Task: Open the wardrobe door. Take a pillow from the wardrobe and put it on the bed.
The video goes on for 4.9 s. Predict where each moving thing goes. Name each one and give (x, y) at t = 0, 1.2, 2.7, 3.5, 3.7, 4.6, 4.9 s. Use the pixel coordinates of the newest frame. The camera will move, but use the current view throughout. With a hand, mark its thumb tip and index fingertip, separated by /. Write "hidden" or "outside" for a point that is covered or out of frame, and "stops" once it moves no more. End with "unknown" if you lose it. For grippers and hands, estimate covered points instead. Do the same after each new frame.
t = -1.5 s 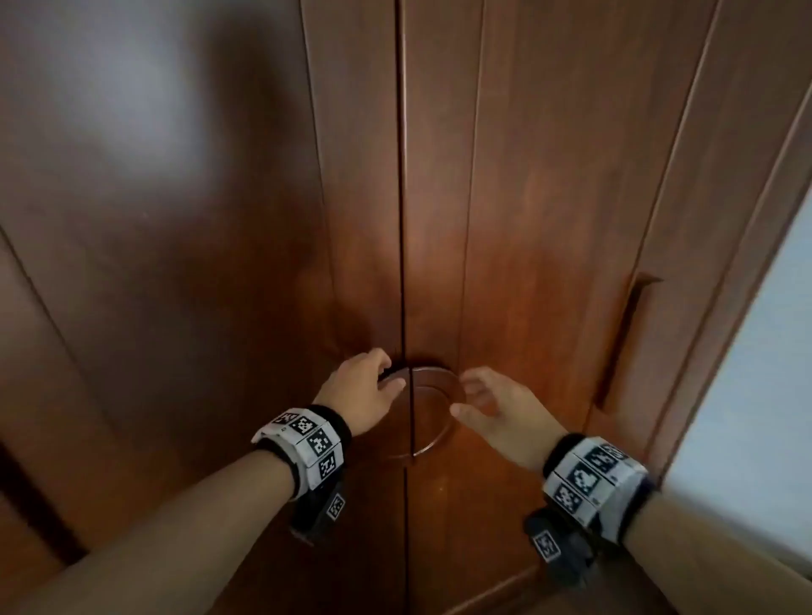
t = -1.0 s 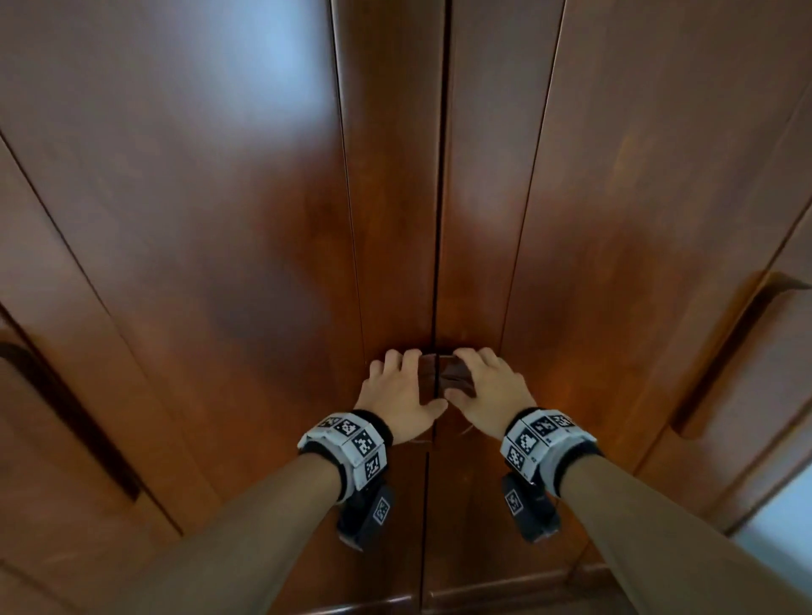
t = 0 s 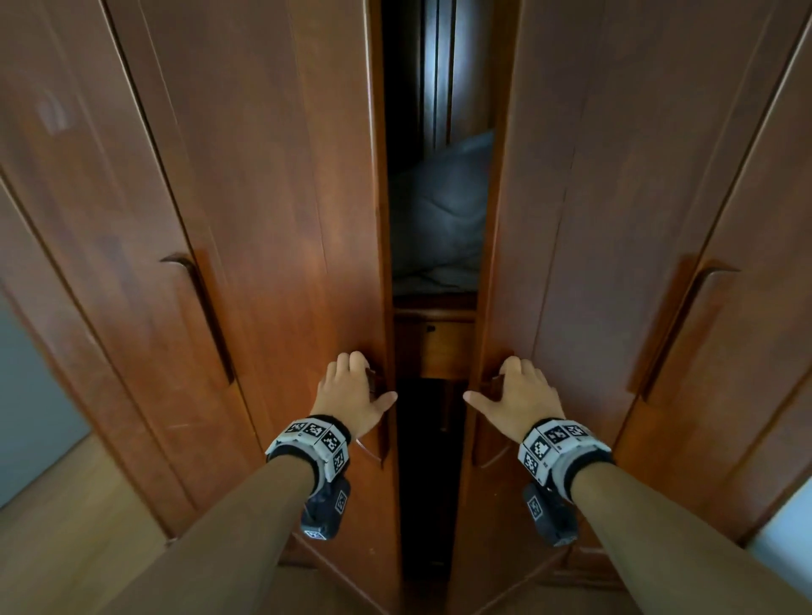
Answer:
brown wooden wardrobe door: (298, 279) (212, 345) outside hidden hidden hidden hidden
brown wooden wardrobe door: (571, 279) (800, 389) (656, 374) outside outside (631, 233) (631, 233)
left hand: (395, 393)/(369, 371) (266, 443)/(232, 450) (314, 431)/(296, 447) outside outside (653, 318)/(664, 305) (475, 252)/(473, 245)
right hand: (466, 393)/(498, 377) (651, 541)/(661, 544) (399, 453)/(402, 429) (695, 521)/(716, 491) (775, 544)/(785, 511) (640, 379)/(657, 381) (526, 279)/(550, 260)

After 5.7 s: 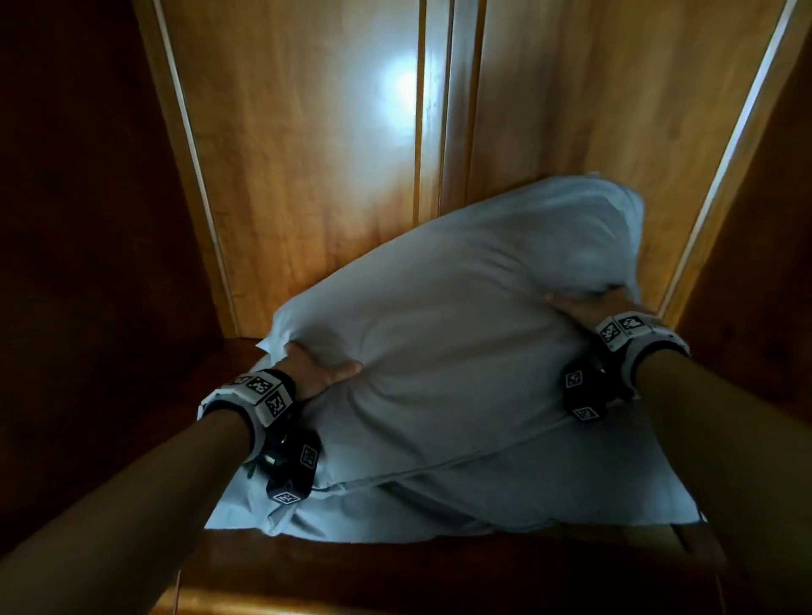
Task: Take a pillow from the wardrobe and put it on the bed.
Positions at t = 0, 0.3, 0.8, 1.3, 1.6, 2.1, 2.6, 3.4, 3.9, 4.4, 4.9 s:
gray pillow: (457, 342) (444, 343) (547, 413) hidden hidden hidden hidden hidden hidden hidden hidden
left hand: (359, 364)/(287, 342) (366, 365)/(310, 330) (363, 407)/(359, 362) outside unknown
right hand: (537, 288)/(609, 284) (551, 313)/(569, 319) (800, 488)/outside unknown

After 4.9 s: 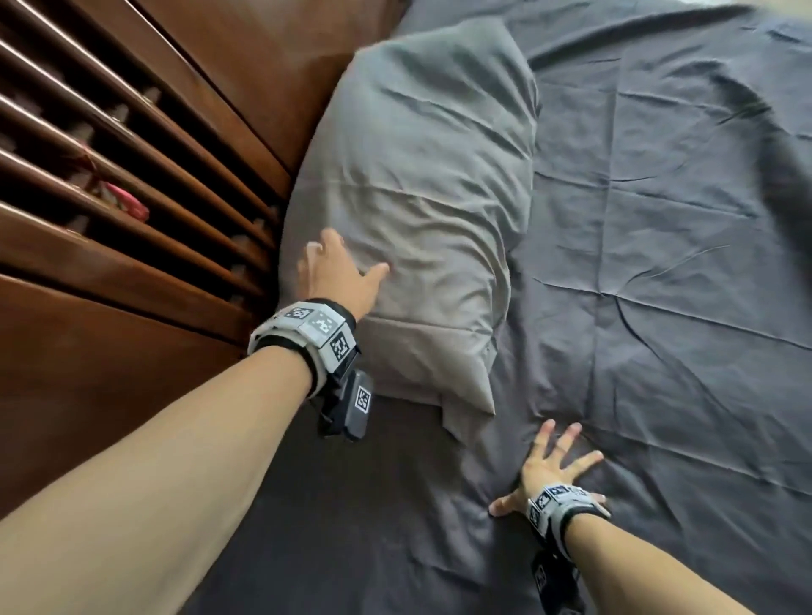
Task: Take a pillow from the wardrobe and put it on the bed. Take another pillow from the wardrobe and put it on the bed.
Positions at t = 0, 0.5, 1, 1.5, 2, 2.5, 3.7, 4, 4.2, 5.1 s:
gray pillow: (412, 216) (414, 227) (400, 230) (412, 255) stops
left hand: (381, 264)/(340, 249) (410, 321)/(390, 355) (359, 322)/(350, 339) (357, 526)/(340, 491) outside unknown
right hand: (478, 511)/(557, 424) (482, 513)/(556, 424) (480, 513)/(555, 423) (483, 518)/(551, 424) (480, 591)/(519, 532) unknown

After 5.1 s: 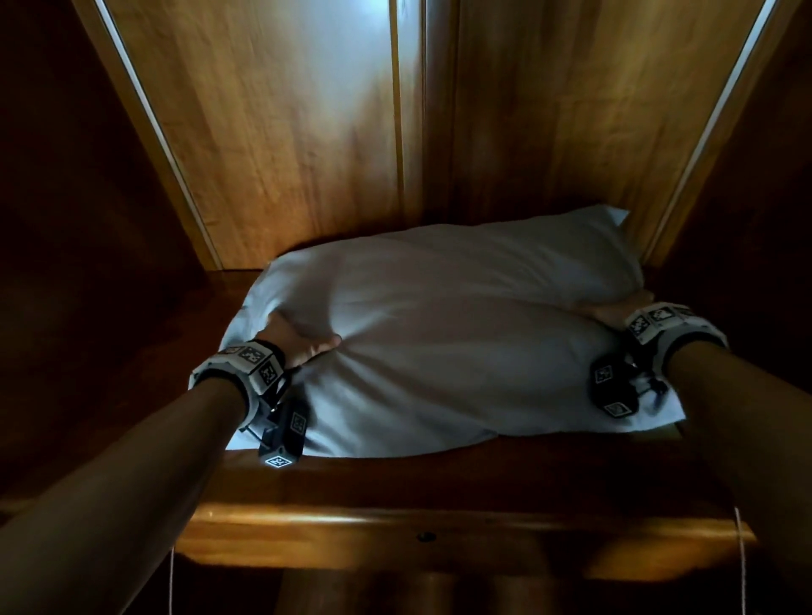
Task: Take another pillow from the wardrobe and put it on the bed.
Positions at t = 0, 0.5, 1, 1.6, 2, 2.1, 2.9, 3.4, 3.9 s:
gray pillow: (450, 336) (429, 344) (501, 580) outside hidden hidden hidden hidden hidden
left hand: (341, 335)/(272, 316) (331, 366)/(302, 354) (323, 560)/(324, 489) outside unknown
right hand: (549, 300)/(617, 277) (537, 353)/(546, 335) outside unknown

